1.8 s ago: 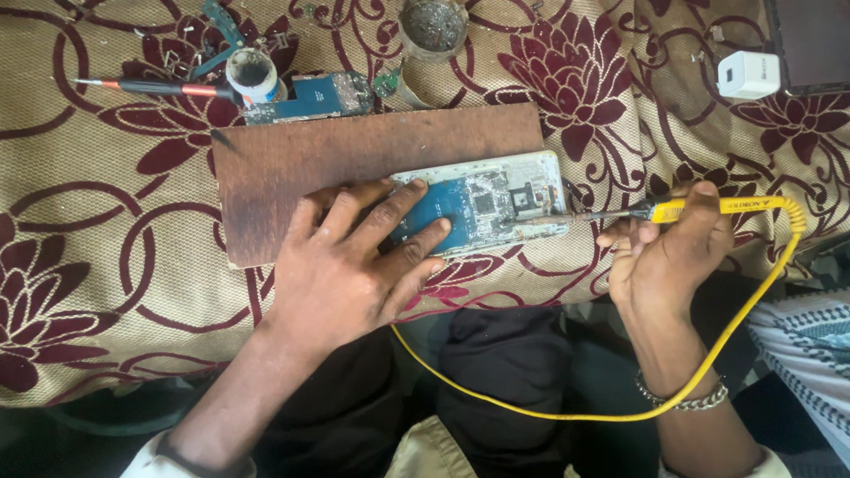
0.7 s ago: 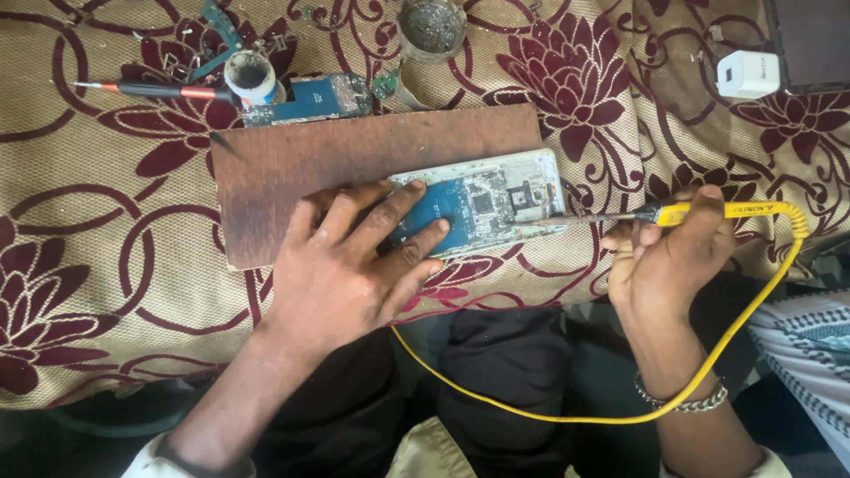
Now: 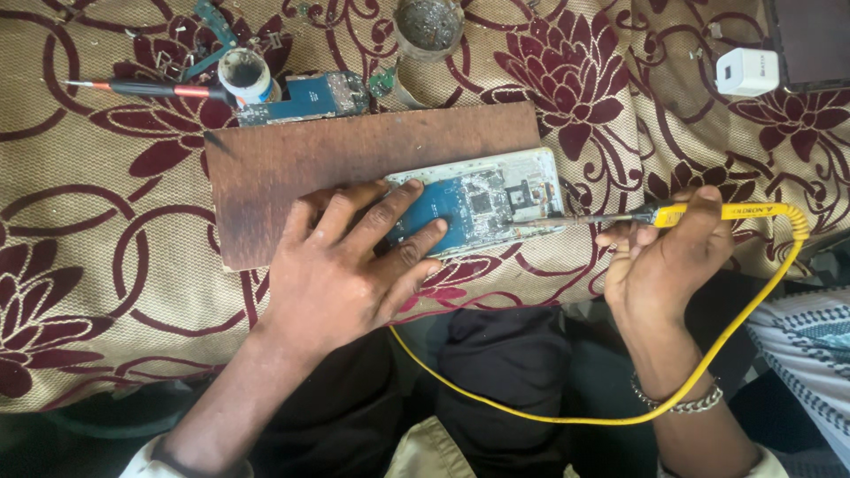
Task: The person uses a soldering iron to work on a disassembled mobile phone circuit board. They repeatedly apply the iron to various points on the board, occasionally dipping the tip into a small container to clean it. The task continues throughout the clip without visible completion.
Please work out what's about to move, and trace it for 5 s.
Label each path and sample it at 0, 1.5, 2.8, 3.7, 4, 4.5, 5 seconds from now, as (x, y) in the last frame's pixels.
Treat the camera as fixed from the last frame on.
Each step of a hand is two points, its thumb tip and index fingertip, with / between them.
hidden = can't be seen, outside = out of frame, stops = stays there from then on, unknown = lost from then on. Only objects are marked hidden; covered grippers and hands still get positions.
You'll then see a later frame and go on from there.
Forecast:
yellow soldering iron: (665, 216) (648, 194) (658, 201) (665, 209) (667, 214) (670, 218) (663, 221)
right hand: (711, 189)/(680, 204) (706, 185)/(654, 184) (723, 190)/(666, 201) (723, 195)/(676, 205) (729, 193)/(679, 203) (733, 195)/(682, 212) (731, 209)/(683, 217)

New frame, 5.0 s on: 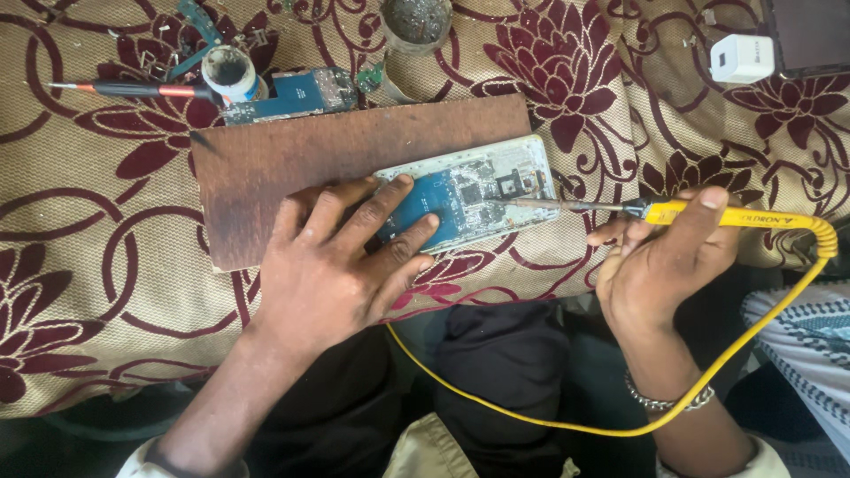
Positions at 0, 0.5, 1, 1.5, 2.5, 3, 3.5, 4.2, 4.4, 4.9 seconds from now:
yellow soldering iron: (659, 212) (657, 213) (650, 210) (650, 208) (650, 210) (642, 211) (629, 201) stops
right hand: (727, 199)/(679, 208) (728, 200)/(679, 206) (710, 193)/(667, 201) (717, 193)/(671, 195) (711, 202)/(662, 218) (702, 204)/(650, 216) (687, 198)/(632, 203) stops

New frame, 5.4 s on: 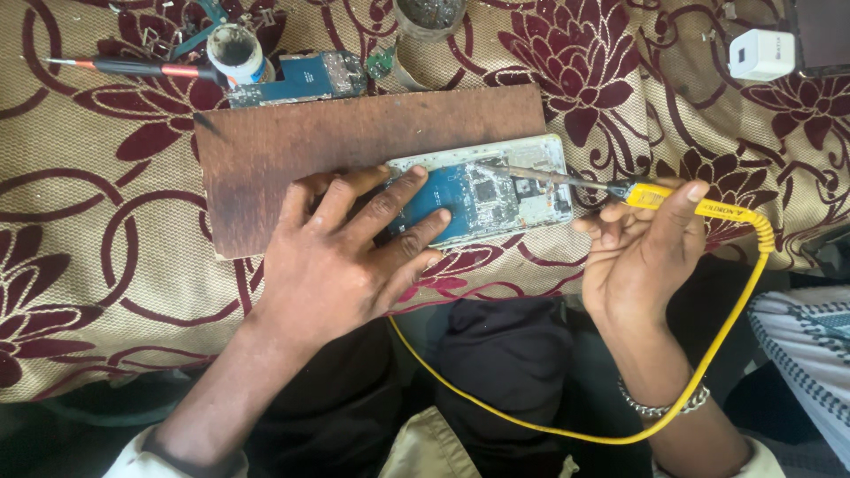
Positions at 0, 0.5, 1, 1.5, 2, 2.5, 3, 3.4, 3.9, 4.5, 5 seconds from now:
yellow soldering iron: (640, 195) (657, 198) (681, 209) (677, 205) (675, 199) (671, 204) (675, 209) (670, 202) (667, 200) (664, 198) (661, 201)
right hand: (708, 195)/(646, 196) (731, 200)/(665, 203) (763, 203)/(705, 200) (750, 195)/(697, 196) (752, 190)/(689, 192) (747, 192)/(692, 195) (746, 199)/(696, 202) (739, 185)/(682, 194) (733, 182)/(678, 191) (723, 179)/(677, 194) (720, 177)/(674, 197)

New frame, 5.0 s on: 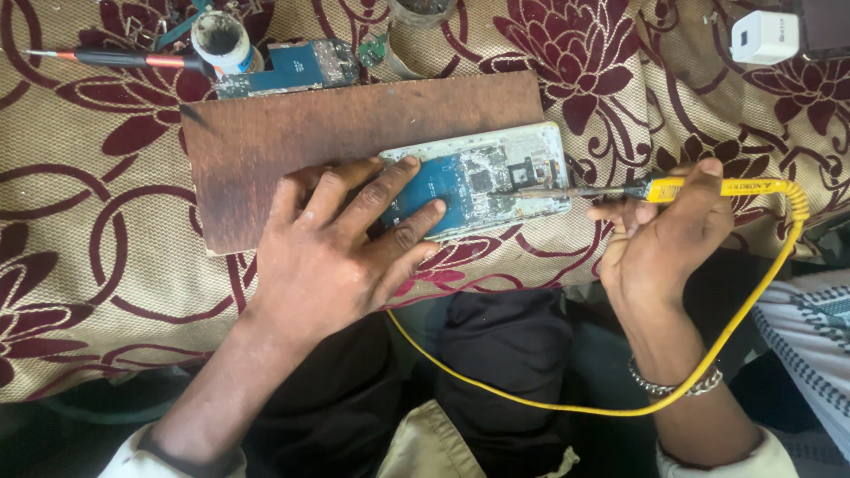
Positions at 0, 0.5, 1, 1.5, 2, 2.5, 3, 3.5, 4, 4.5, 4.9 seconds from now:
yellow soldering iron: (660, 190) (659, 188) (657, 185) (655, 182) (655, 181) (651, 179) (648, 180) (651, 181) (652, 168) (642, 162) (642, 161)
right hand: (721, 165)/(674, 186) (717, 163)/(675, 181) (714, 157)/(668, 185) (705, 155)/(669, 179) (706, 153)/(672, 176) (700, 148)/(666, 175) (699, 149)/(663, 173) (700, 151)/(663, 173) (712, 145)/(660, 177) (702, 146)/(649, 176) (703, 143)/(655, 169)

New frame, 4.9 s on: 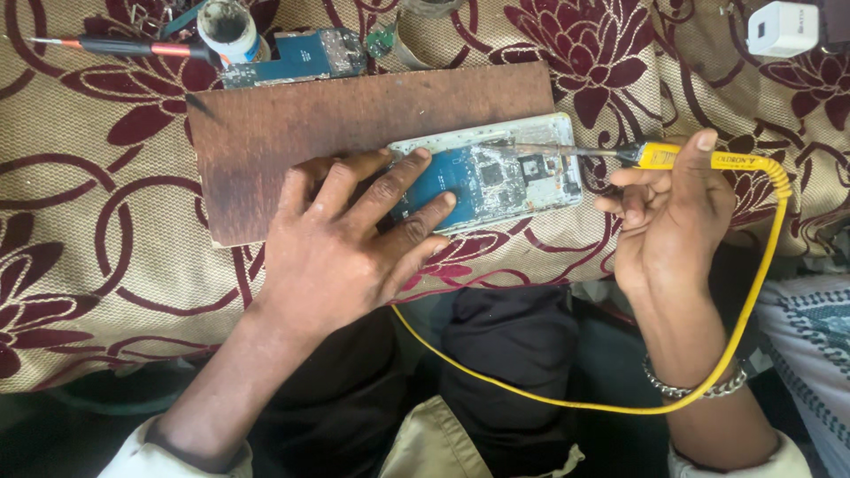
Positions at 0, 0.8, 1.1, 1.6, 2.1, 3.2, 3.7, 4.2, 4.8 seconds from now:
yellow soldering iron: (653, 157) (657, 156) (656, 157) (684, 176) (685, 179) (679, 176) (679, 176) (684, 179) (677, 177)
right hand: (717, 139)/(667, 165) (724, 141)/(669, 162) (726, 140)/(664, 169) (755, 151)/(694, 172) (757, 154)/(703, 166) (726, 144)/(693, 163) (729, 145)/(694, 171) (740, 148)/(701, 168) (737, 149)/(696, 173)

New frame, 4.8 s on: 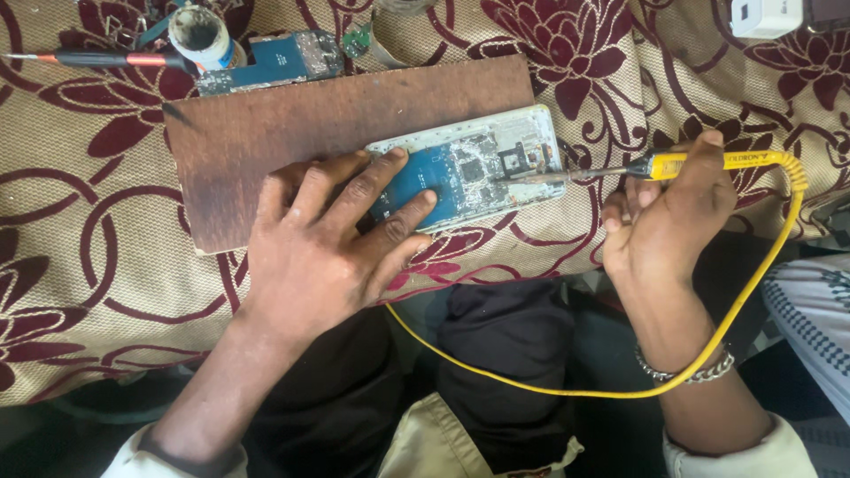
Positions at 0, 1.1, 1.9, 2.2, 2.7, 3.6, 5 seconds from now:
right hand: (722, 135)/(682, 161) (698, 137)/(674, 156) (714, 136)/(685, 159) (725, 136)/(688, 152) (721, 140)/(686, 160) (728, 141)/(684, 157) (721, 137)/(681, 159)

